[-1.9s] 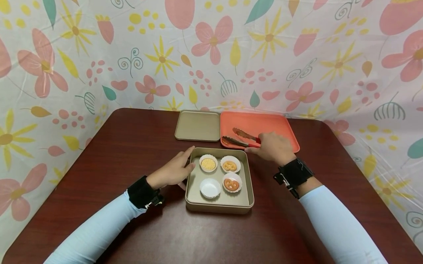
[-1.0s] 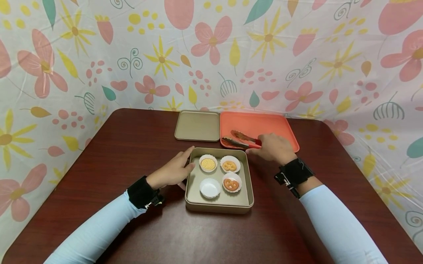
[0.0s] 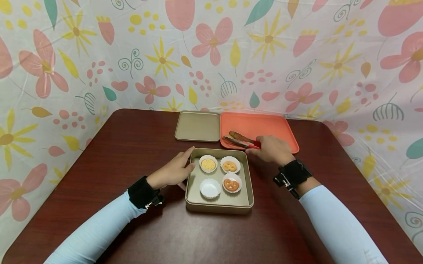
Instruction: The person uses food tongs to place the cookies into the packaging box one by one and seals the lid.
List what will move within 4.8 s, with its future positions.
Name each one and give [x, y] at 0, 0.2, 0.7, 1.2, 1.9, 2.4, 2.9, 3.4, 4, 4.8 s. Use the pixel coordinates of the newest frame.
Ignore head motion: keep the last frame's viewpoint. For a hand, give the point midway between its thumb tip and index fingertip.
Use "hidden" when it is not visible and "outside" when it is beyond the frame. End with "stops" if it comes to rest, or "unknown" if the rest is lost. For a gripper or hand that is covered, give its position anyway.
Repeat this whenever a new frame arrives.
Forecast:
red-handled metal tongs: [252, 144] [252, 144] [259, 140] [260, 137] [258, 142] [255, 154] [251, 169] [247, 184] [246, 188] [247, 179]
round chocolate chip cookie: [228, 138] [229, 137] [233, 132] [231, 125] [225, 128] [219, 142] [214, 158] [209, 178] [210, 187] [209, 190]
right hand: [259, 150] [260, 150] [265, 146] [267, 143] [266, 150] [264, 164] [259, 176] [253, 189] [254, 195] [257, 187]

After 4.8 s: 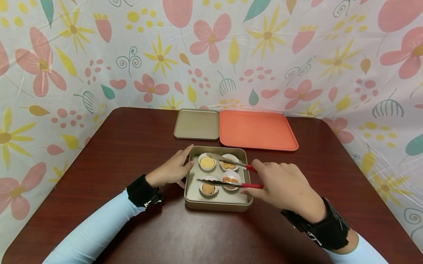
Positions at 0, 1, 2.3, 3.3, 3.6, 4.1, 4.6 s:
red-handled metal tongs: [245, 177] [252, 138] [277, 124] [301, 133] [309, 136] [314, 143] [315, 146]
right hand: [256, 184] [260, 146] [284, 130] [306, 138] [315, 139] [323, 145] [321, 150]

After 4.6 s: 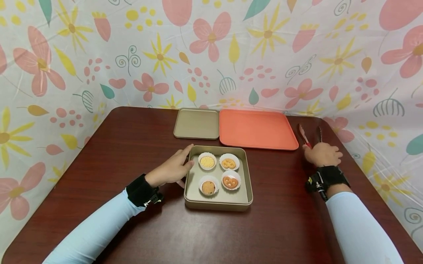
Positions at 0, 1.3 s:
left hand: [200, 153] [195, 143]
right hand: [321, 149] [320, 138]

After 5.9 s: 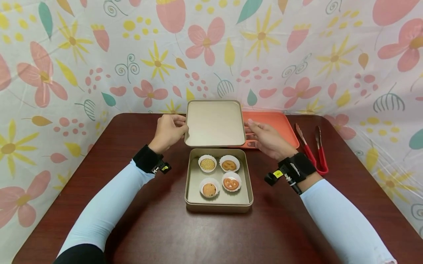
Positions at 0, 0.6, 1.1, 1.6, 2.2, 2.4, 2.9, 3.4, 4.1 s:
square gold tin lid: [215, 123] [220, 130] [221, 130] [221, 124] [224, 122] [223, 129] [218, 143] [218, 158] [218, 172]
left hand: [193, 124] [199, 129] [201, 127] [200, 120] [197, 122] [196, 128] [193, 137] [194, 148] [196, 164]
right hand: [251, 122] [252, 129] [253, 128] [255, 127] [259, 127] [259, 136] [257, 138] [254, 147] [249, 165]

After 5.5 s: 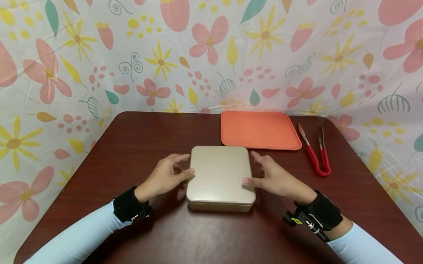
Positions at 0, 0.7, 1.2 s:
left hand: [199, 163] [207, 173] [207, 174]
right hand: [252, 165] [246, 176] [245, 177]

